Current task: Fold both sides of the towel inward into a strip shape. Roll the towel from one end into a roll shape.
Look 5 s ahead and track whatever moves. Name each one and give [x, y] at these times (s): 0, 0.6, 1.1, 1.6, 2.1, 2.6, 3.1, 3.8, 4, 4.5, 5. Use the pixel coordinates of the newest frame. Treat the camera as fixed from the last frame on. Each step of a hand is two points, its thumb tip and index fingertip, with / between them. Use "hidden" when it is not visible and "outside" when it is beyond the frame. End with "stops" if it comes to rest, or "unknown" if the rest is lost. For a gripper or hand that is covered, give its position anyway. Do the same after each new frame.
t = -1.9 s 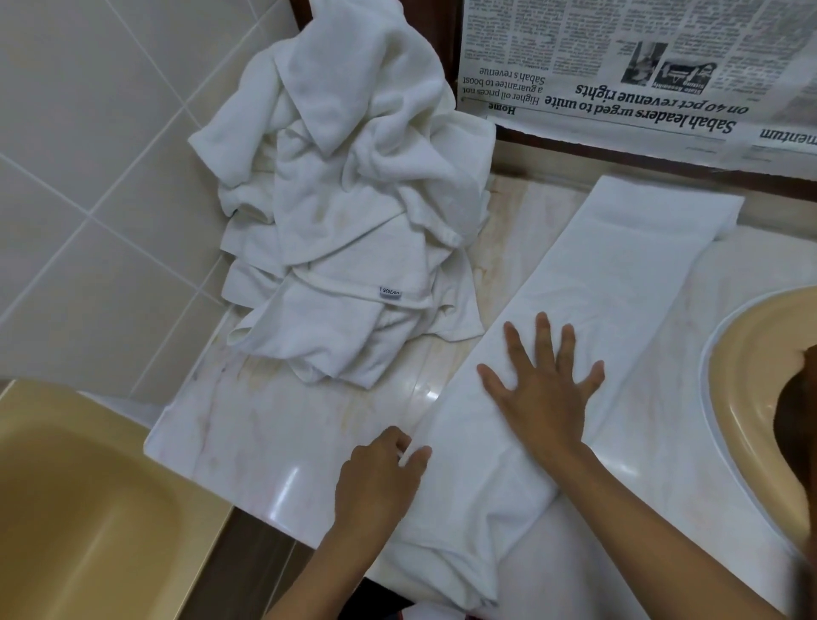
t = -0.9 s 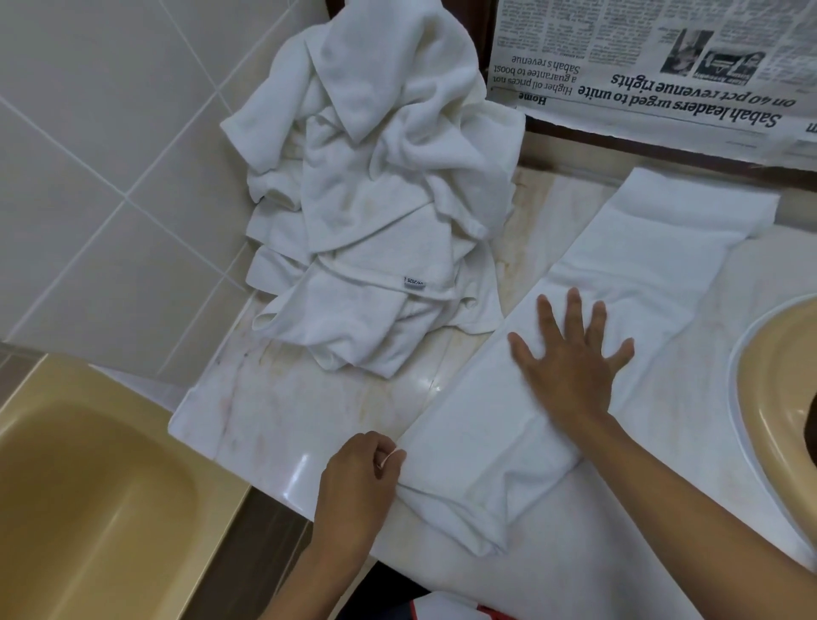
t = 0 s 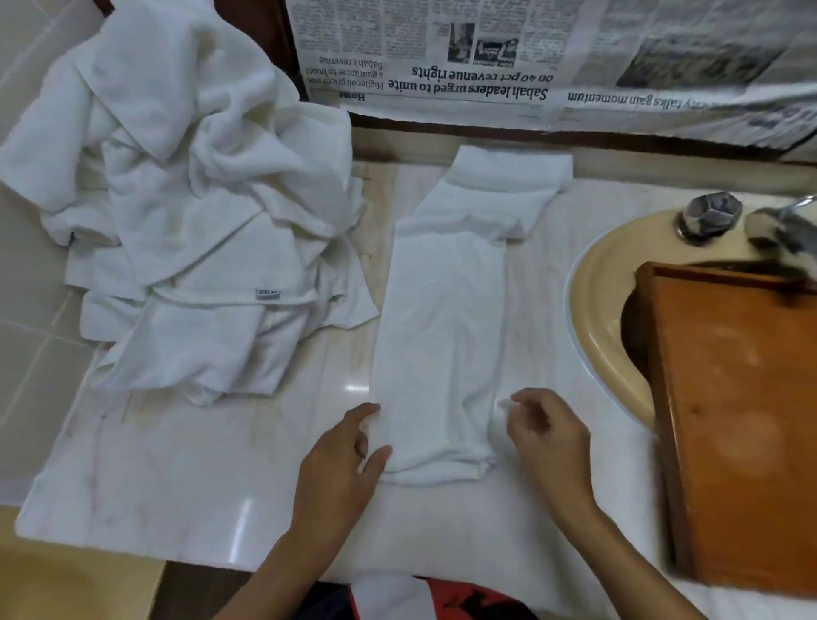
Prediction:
white towel: [447, 313] [456, 331] [446, 348] [449, 378] [460, 389] [464, 395] [466, 395] [476, 403] [476, 400] [475, 399] [480, 404]
left hand: [386, 450]/[380, 415] [399, 464]/[402, 448] [395, 472]/[395, 456] [392, 514]/[399, 465] [387, 565]/[393, 504] [403, 595]/[410, 542] [413, 577]/[410, 538] [395, 542]/[397, 539] [393, 552]/[393, 545] [399, 551]/[396, 528] [402, 541]/[396, 531]
right hand: [509, 415]/[507, 406] [494, 483]/[496, 469] [504, 515]/[511, 540] [480, 516]/[496, 487] [471, 518]/[501, 462] [510, 596]/[515, 552] [508, 565]/[503, 552] [519, 561]/[522, 565] [516, 577]/[515, 582] [517, 587]/[519, 572] [518, 551]/[523, 555]

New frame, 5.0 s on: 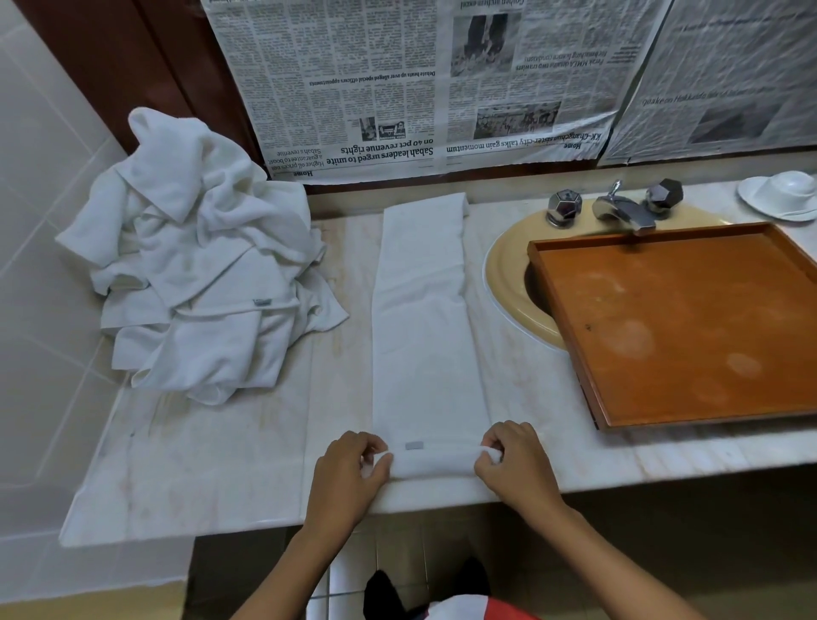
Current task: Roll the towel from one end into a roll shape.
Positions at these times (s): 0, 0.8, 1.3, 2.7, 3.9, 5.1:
white towel: [426, 343] [427, 338] [431, 345] [438, 353] [440, 358] [440, 365]
left hand: [390, 455]/[385, 453] [398, 450]/[392, 444] [387, 451]/[392, 446] [398, 457]/[403, 446] [411, 441]/[412, 439] [407, 492]/[411, 461]
right hand: [483, 451]/[486, 449] [476, 451]/[474, 445] [478, 449]/[482, 440] [479, 455]/[490, 454] [476, 455]/[480, 454] [488, 482]/[478, 455]

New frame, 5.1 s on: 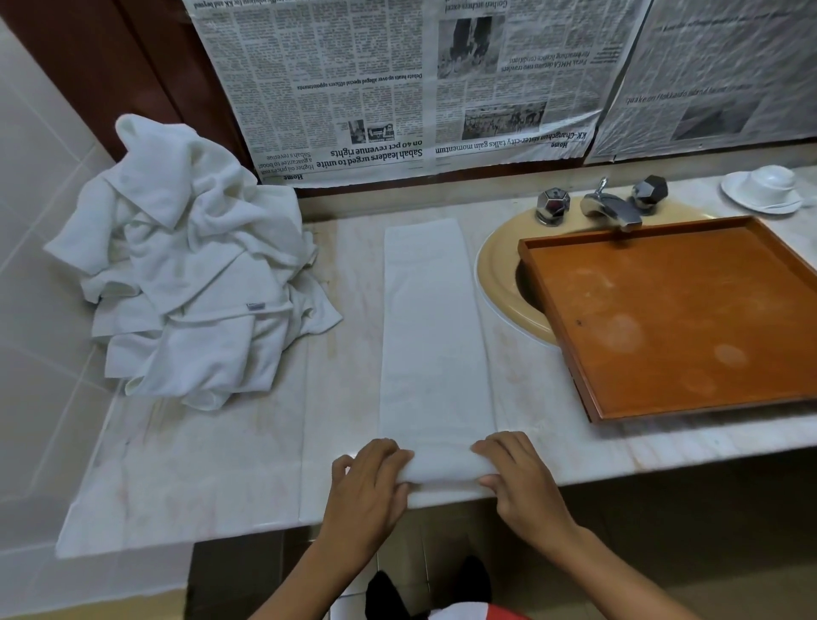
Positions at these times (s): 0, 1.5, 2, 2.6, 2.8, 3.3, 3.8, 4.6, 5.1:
white towel: [434, 364] [435, 351] [432, 377] [433, 371] [432, 367] [438, 389] [436, 388] [435, 410] [431, 407]
left hand: [404, 491]/[408, 461] [413, 469]/[410, 427] [411, 435]/[409, 420] [426, 487]/[425, 429] [426, 470]/[423, 418] [439, 433]/[437, 416] [431, 460]/[433, 430] [445, 457]/[442, 424] [433, 500]/[425, 444]
right hand: [484, 478]/[474, 452] [470, 444]/[466, 405] [471, 435]/[470, 426] [460, 482]/[460, 431] [453, 470]/[458, 419] [460, 438]/[465, 422] [458, 475]/[466, 433] [456, 456]/[455, 425] [450, 499]/[459, 440]

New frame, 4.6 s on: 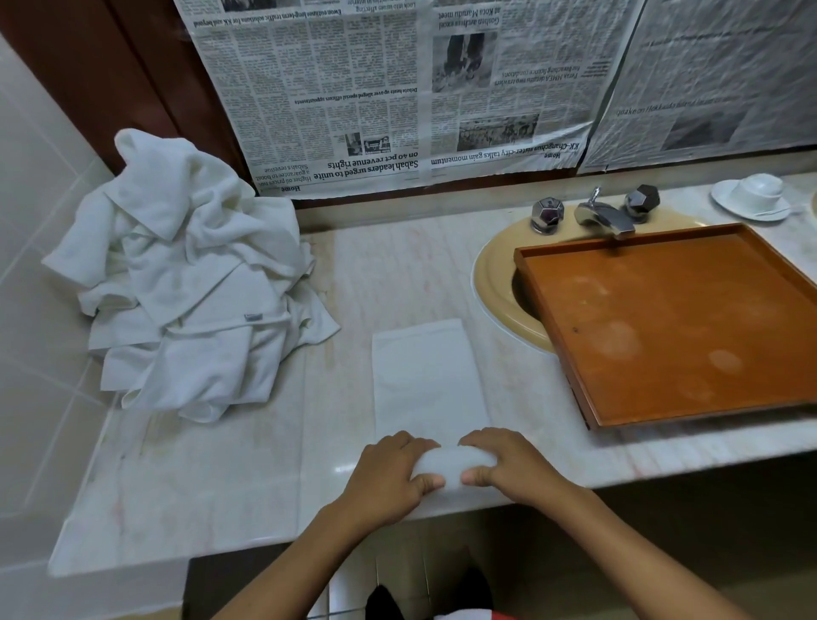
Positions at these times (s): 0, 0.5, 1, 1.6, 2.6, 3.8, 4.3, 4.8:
white towel: [434, 419] [429, 417] [426, 436] [424, 425] [421, 421] [407, 443] [469, 456] [732, 299]
left hand: [444, 466]/[441, 433] [433, 511]/[424, 454] [418, 453]/[423, 422] [412, 507]/[407, 439] [417, 463]/[404, 426] [404, 424]/[398, 408] [386, 405]/[396, 395] [544, 314]/[514, 298]
right hand: [456, 466]/[454, 434] [450, 509]/[459, 449] [441, 455]/[444, 435] [448, 493]/[450, 437] [437, 453]/[449, 422] [418, 472]/[424, 418] [456, 485]/[481, 452] [694, 315]/[716, 299]

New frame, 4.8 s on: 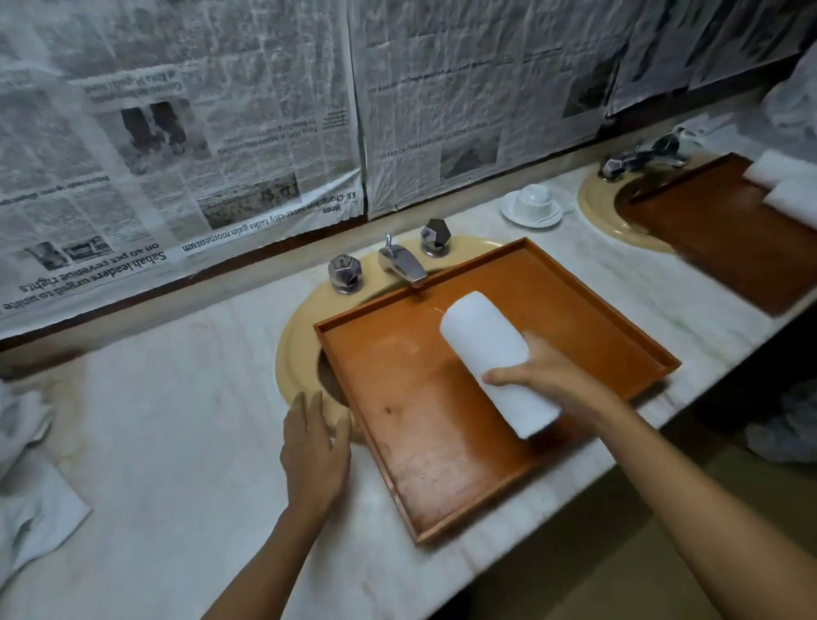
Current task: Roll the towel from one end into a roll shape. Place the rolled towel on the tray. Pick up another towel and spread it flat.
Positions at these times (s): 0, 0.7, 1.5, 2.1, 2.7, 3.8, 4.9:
white towel: [498, 363] [542, 256] [545, 255] [542, 262] [450, 284] stops
white towel: [19, 499] [19, 499] [19, 499] [19, 499] [19, 499] outside outside
brown wooden tray: [485, 377] [485, 377] [485, 377] [506, 367] [390, 428] stops
left hand: [343, 410]/[316, 391] [340, 401]/[319, 385] [340, 398]/[319, 384] [363, 419]/[332, 384] [330, 445]/[313, 422] outside unknown
right hand: [481, 376]/[500, 346] [527, 270]/[550, 249] [528, 285]/[547, 234] [526, 286]/[548, 244] [457, 347]/[479, 307] [168, 540]/[198, 486] outside

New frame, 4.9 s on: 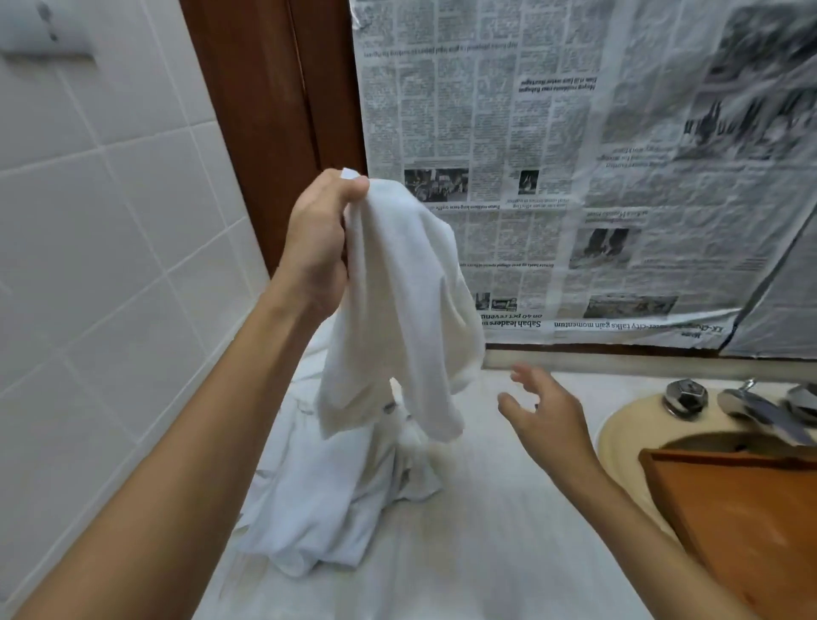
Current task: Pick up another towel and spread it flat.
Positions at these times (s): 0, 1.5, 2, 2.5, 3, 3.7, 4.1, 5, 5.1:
white towel: [396, 313] [547, 466] [546, 517] [562, 515] [561, 514] [539, 523] [534, 531] [541, 599] [540, 597]
left hand: [369, 184]/[354, 203] [536, 334]/[541, 328] [463, 537]/[462, 528] [549, 537]/[566, 566] [561, 539]/[572, 529] [419, 438]/[424, 459] [443, 567]/[416, 556] [441, 578]/[429, 603] [440, 572]/[431, 588]
right hand: [501, 395]/[508, 364] [604, 440]/[573, 437] [605, 559]/[599, 552] [644, 503]/[620, 495] [677, 507]/[663, 503] [670, 478]/[656, 486] [618, 585]/[633, 564] outside outside

